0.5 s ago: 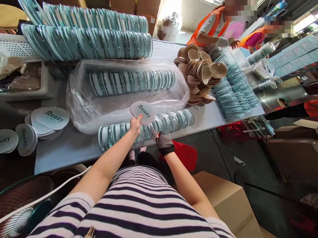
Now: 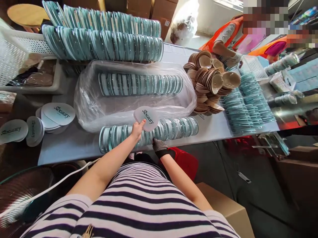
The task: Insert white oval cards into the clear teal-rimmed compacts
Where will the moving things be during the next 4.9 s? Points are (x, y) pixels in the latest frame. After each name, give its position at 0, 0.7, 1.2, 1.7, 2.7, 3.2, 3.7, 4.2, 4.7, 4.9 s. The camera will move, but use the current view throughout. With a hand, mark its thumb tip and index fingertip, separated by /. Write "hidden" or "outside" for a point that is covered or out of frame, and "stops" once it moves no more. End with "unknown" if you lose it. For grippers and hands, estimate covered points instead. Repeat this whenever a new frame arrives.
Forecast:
stack of white oval cards: (146, 118) (140, 122) (135, 116) (136, 118) (134, 117) (132, 123) (130, 122) (125, 118) stops
white oval card: hidden (146, 122) (152, 149) (146, 141) (141, 134) hidden hidden hidden hidden hidden
white oval card: hidden hidden hidden hidden hidden hidden (136, 124) (138, 148) (136, 140) (135, 138)
left hand: (147, 119)/(146, 117) (142, 124)/(142, 123) (134, 118)/(134, 117) (135, 119)/(136, 118) (133, 118)/(133, 116) (132, 125)/(132, 124) (128, 125)/(129, 125) (122, 118)/(122, 119) (122, 119)/(122, 119) (120, 119)/(121, 117)
right hand: (153, 141)/(152, 141) (149, 130)/(151, 120) (155, 154)/(156, 152) (148, 146)/(149, 146) (144, 135)/(139, 139) (139, 133)/(139, 127) (137, 130)/(138, 130) (141, 157)/(143, 152) (135, 145)/(138, 145) (137, 143)/(139, 144)

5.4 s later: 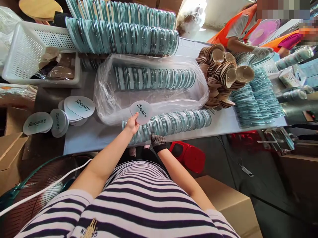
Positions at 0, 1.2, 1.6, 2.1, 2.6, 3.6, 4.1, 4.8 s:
stack of white oval cards: (141, 112) (133, 111) (134, 113) (130, 112) (127, 111) (114, 116) (112, 120) (109, 126)
white oval card: hidden (154, 143) (143, 135) (143, 133) hidden hidden hidden hidden
white oval card: hidden hidden hidden hidden hidden (149, 118) (144, 148) (136, 131)
left hand: (138, 112)/(138, 111) (133, 113)/(131, 111) (135, 114)/(133, 113) (129, 113)/(128, 111) (126, 111)/(126, 111) (106, 121)/(107, 122) (117, 128)/(103, 122) unknown
right hand: (152, 138)/(151, 138) (159, 144)/(160, 142) (145, 139)/(147, 137) (144, 135)/(145, 135) (144, 138)/(142, 137) (153, 124)/(153, 123) (147, 154)/(149, 147) (137, 139)/(138, 135)

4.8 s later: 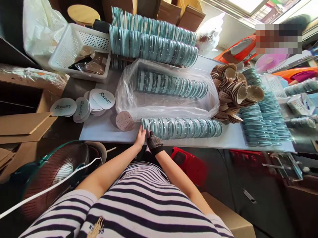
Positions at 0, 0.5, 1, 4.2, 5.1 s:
cardboard tray of teal-rimmed compacts: (154, 42) (154, 42) (154, 42) (161, 36) (161, 37)
right hand: (148, 137)/(149, 135) (148, 137)/(148, 138) (144, 138)/(144, 143) (191, 61)/(196, 61) (185, 65)/(191, 68)

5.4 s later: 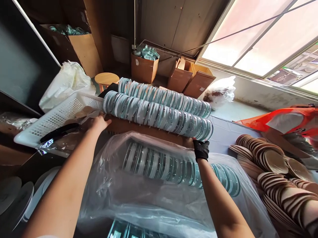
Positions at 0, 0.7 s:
right hand: (193, 138)/(202, 140) (194, 133)/(206, 135)

